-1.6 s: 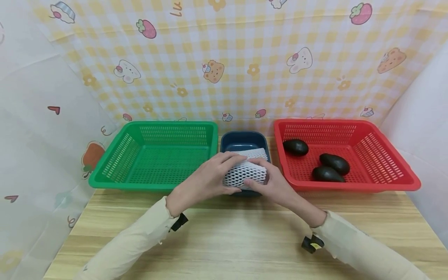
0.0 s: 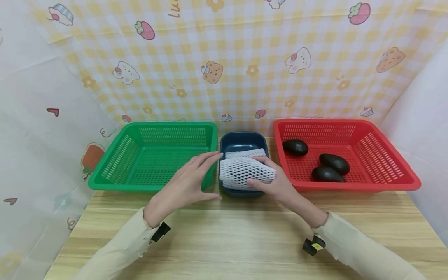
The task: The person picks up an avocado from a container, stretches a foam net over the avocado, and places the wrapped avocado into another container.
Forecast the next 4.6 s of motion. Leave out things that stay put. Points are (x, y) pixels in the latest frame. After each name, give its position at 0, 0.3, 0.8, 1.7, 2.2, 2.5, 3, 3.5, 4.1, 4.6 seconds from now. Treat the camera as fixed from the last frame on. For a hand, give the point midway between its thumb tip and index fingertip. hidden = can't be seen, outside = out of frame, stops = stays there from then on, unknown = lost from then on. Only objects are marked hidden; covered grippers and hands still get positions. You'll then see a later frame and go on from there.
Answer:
avocado wrapped in white foam net: (246, 172) (245, 172) (244, 174) (222, 168) (210, 164) (200, 160) (188, 160) (181, 163) (178, 166) (176, 169)
left hand: (219, 177) (234, 177) (238, 176) (218, 170) (205, 164) (194, 161) (182, 159) (176, 162) (173, 166) (172, 170)
right hand: (247, 170) (245, 170) (243, 172) (271, 173) (289, 181) (289, 185) stops

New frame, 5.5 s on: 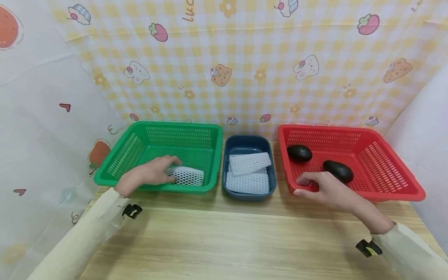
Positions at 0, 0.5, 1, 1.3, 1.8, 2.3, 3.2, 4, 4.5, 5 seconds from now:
left hand: (177, 172) (199, 167) (224, 173) (236, 181) (244, 197) stops
right hand: (293, 191) (293, 192) (294, 193) (293, 193) (295, 193) (297, 191) (328, 170) (337, 165) (335, 168) (335, 169)

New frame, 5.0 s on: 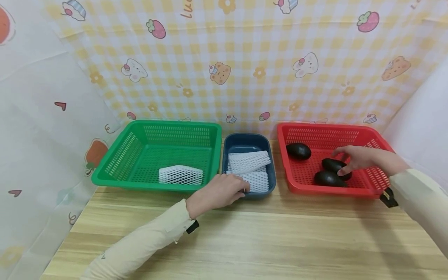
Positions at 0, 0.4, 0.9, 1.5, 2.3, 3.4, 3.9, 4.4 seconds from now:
dark avocado: (337, 169) (337, 169) (337, 169) (341, 160) (331, 155) (311, 159) (304, 164) (298, 167)
right hand: (334, 167) (335, 168) (335, 169) (340, 162) (328, 157) (309, 163) (303, 167) (296, 170)

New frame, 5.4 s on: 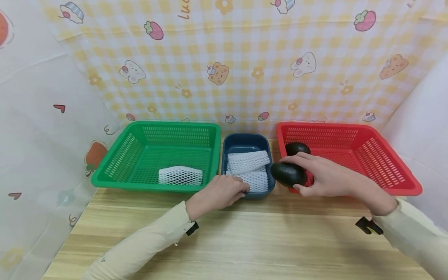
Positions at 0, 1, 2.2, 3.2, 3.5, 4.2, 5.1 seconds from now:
dark avocado: (288, 174) (270, 194) (261, 218) stops
left hand: (243, 196) (243, 196) (242, 196) (247, 179) (247, 177) (247, 165) (245, 162)
right hand: (287, 178) (271, 197) (260, 219) stops

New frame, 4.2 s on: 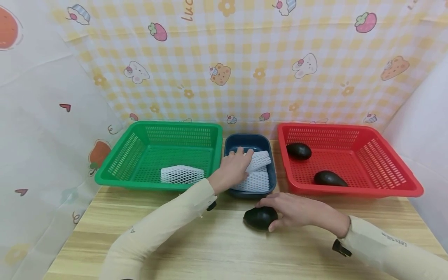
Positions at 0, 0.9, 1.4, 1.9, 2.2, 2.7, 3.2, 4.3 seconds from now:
white foam net sleeve: (252, 160) (255, 164) (256, 166) (253, 165) (252, 165) (253, 166) (252, 167) (248, 172)
left hand: (248, 164) (246, 162) (244, 166) (241, 165) (240, 165) (240, 166) (242, 164) (229, 163)
right hand: (261, 220) (261, 220) (261, 219) (261, 212) (267, 183) (271, 166) (269, 171) (270, 170)

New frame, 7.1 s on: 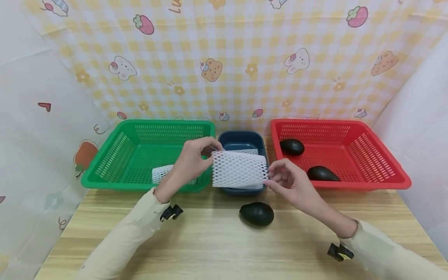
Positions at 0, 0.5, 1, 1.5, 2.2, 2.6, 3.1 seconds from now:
dark avocado: (257, 214) (257, 214) (256, 215) (257, 214) (257, 209) (259, 206) (266, 194)
right hand: (266, 181) (257, 209) (254, 217) (254, 217) (254, 212) (257, 209) (265, 200)

